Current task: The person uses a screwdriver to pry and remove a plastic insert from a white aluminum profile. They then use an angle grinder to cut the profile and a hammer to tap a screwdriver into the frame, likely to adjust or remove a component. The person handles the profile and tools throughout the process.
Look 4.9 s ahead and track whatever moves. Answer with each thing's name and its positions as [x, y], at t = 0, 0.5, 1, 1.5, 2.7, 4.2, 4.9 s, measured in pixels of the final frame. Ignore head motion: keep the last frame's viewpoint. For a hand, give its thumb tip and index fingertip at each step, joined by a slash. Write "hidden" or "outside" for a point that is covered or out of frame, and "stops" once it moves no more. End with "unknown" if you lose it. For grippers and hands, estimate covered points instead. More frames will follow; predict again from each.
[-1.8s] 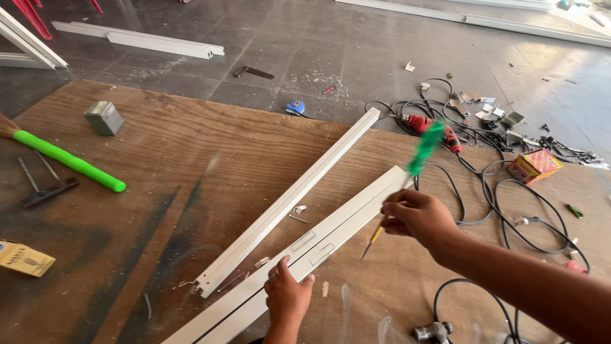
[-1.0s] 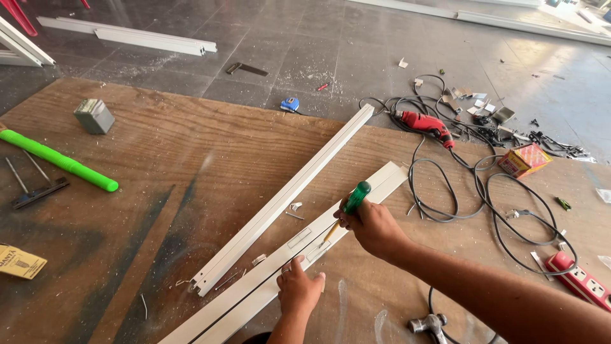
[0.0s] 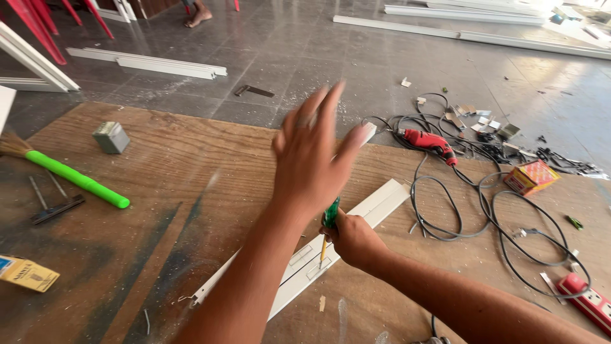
screwdriver with green handle and yellow shaft: [327, 234] [326, 243] [325, 251] [330, 227] [308, 217] [398, 256] [424, 319]
white aluminum profile with slot: [313, 269] [313, 269] [313, 269] [308, 269] [305, 279] [312, 282] [326, 283]
left hand: [362, 132]/[335, 88] [374, 192]/[353, 167] [383, 194]/[357, 163] [305, 330]/[293, 285] [308, 316]/[291, 285] [300, 312]/[286, 283] [304, 312]/[300, 305]
right hand: [325, 229]/[329, 224] [338, 236]/[324, 227] [337, 242]/[333, 240] [330, 217]/[335, 211] [305, 211]/[308, 208] [407, 241]/[409, 241] outside/[473, 341]

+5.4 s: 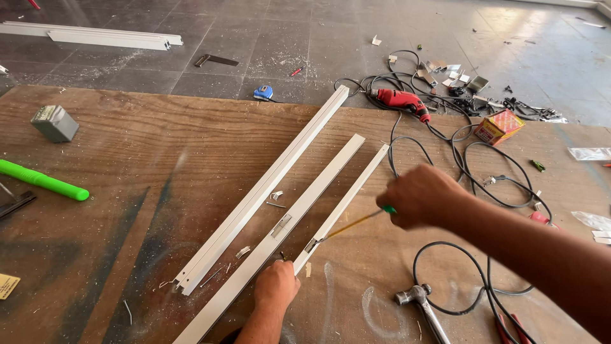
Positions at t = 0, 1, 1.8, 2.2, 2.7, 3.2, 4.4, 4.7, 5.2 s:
screwdriver with green handle and yellow shaft: [365, 219] [369, 275] [387, 279] [418, 228] [348, 218] [336, 216] [306, 175] [289, 177] [286, 179]
white aluminum profile with slot: [308, 250] [310, 250] [317, 242] [308, 246] stops
white aluminum profile with slot: [272, 239] [272, 239] [272, 239] [270, 234] [280, 233] [279, 235] [281, 227] stops
left hand: [296, 280]/[287, 276] [292, 276]/[288, 278] [292, 269]/[288, 262] [271, 257]/[254, 241] [255, 259]/[252, 249] [259, 264]/[258, 256] [258, 267]/[257, 261] [259, 265]/[256, 262] [264, 267]/[259, 266]
right hand: [398, 213]/[399, 209] [415, 302]/[404, 286] [445, 308]/[425, 285] [452, 250]/[453, 243] [378, 226]/[373, 215] [364, 208]/[351, 204] [302, 148]/[302, 142] [271, 144]/[272, 140] [268, 150]/[267, 147]

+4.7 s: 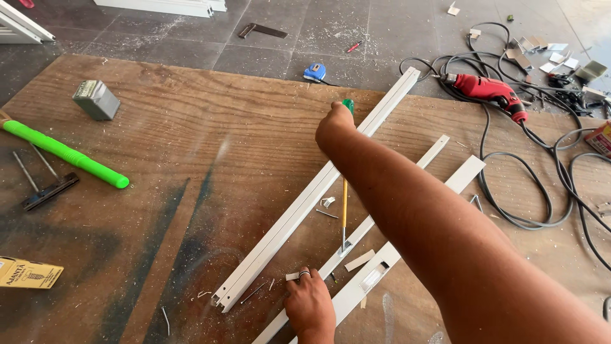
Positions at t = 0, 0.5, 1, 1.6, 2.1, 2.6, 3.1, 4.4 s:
screwdriver with green handle and yellow shaft: [346, 180] [340, 181] [345, 159] [468, 274] stops
white aluminum profile with slot: [372, 275] [372, 275] [372, 275] [372, 275] [372, 275] [372, 275] [376, 271] [153, 296]
white aluminum profile with slot: [344, 250] [343, 250] [338, 249] [334, 248] [333, 248] [340, 249] [343, 248] [134, 276]
left hand: [313, 286]/[309, 281] [317, 288]/[312, 285] [315, 281]/[308, 266] [318, 286]/[302, 265] [317, 287]/[301, 267] [322, 288]/[307, 269] [322, 287]/[303, 263] [175, 318]/[128, 298]
right hand: [336, 148]/[336, 142] [331, 154]/[329, 148] [360, 126]/[362, 125] [439, 284]/[456, 276] [326, 248]/[340, 234] [357, 233]/[360, 234] [485, 182]/[491, 181] [548, 288]/[560, 266]

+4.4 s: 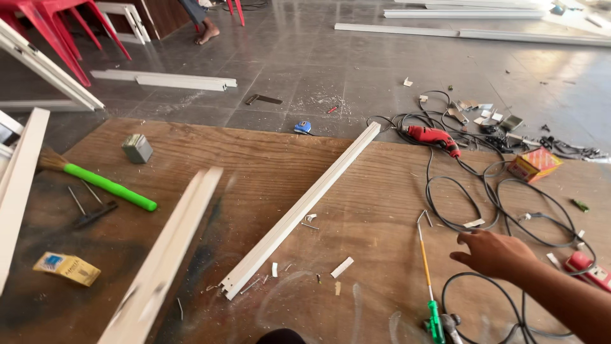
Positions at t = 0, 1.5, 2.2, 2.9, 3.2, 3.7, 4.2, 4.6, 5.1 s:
pair of white grooved aluminum profiles: [303, 208] [387, 259] [384, 263] [390, 269] [395, 272] [395, 273] [392, 256] stops
left hand: [178, 306]/[142, 290] outside outside outside/[393, 322] outside/[412, 329] outside/[418, 342] outside outside outside/[430, 343]
right hand: [451, 256]/[462, 243] [545, 314]/[553, 301] outside outside outside outside outside outside outside

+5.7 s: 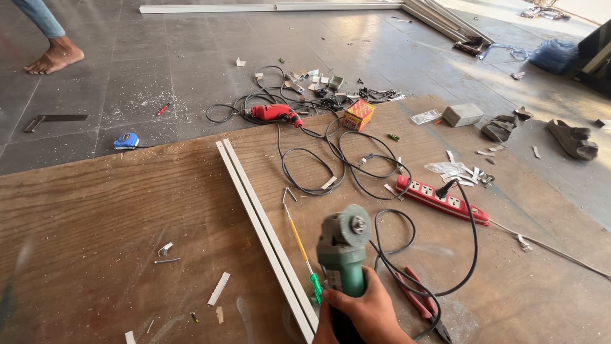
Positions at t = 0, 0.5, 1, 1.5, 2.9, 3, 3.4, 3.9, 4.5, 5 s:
green and black angle grinder: [344, 272] [328, 274] [330, 280] [326, 276] [292, 247] [291, 249] [288, 253] stops
left hand: [340, 293]/[351, 281] [331, 314]/[353, 304] [332, 328]/[357, 321] [337, 339]/[361, 332] [314, 263]/[312, 252] [312, 260]/[314, 256] [304, 257]/[309, 258] stops
right hand: [333, 288]/[350, 272] [356, 254]/[324, 271] [356, 255]/[331, 292] [354, 259]/[326, 294] [298, 255]/[308, 259] [298, 258]/[310, 260] [293, 257]/[307, 263] stops

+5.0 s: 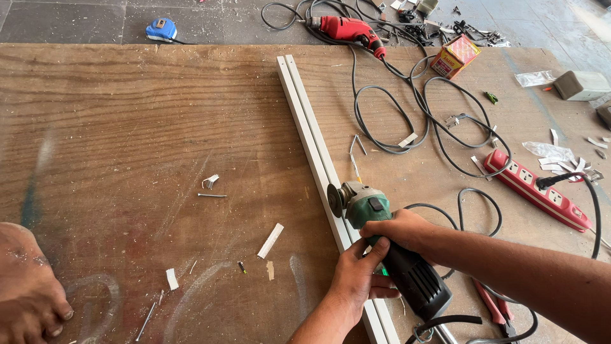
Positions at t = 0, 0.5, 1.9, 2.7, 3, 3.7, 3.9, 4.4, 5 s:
green and black angle grinder: [388, 244] [388, 243] [389, 244] [392, 245] [392, 244] [396, 248] [403, 246] [404, 243] [403, 241]
left hand: [382, 237]/[382, 239] [382, 236]/[379, 238] [383, 239]/[381, 240] [385, 239]/[382, 240] [386, 239]/[385, 241] [391, 243]/[392, 245] [399, 246]/[397, 241] [400, 245]/[395, 236] [397, 242]/[396, 235]
right hand: [365, 234]/[376, 243] [365, 232]/[377, 241] [366, 233]/[379, 239] [368, 234]/[382, 242] [369, 233]/[382, 242] [374, 238]/[385, 245] [380, 235]/[389, 245] [382, 232]/[392, 241] [381, 231]/[392, 241]

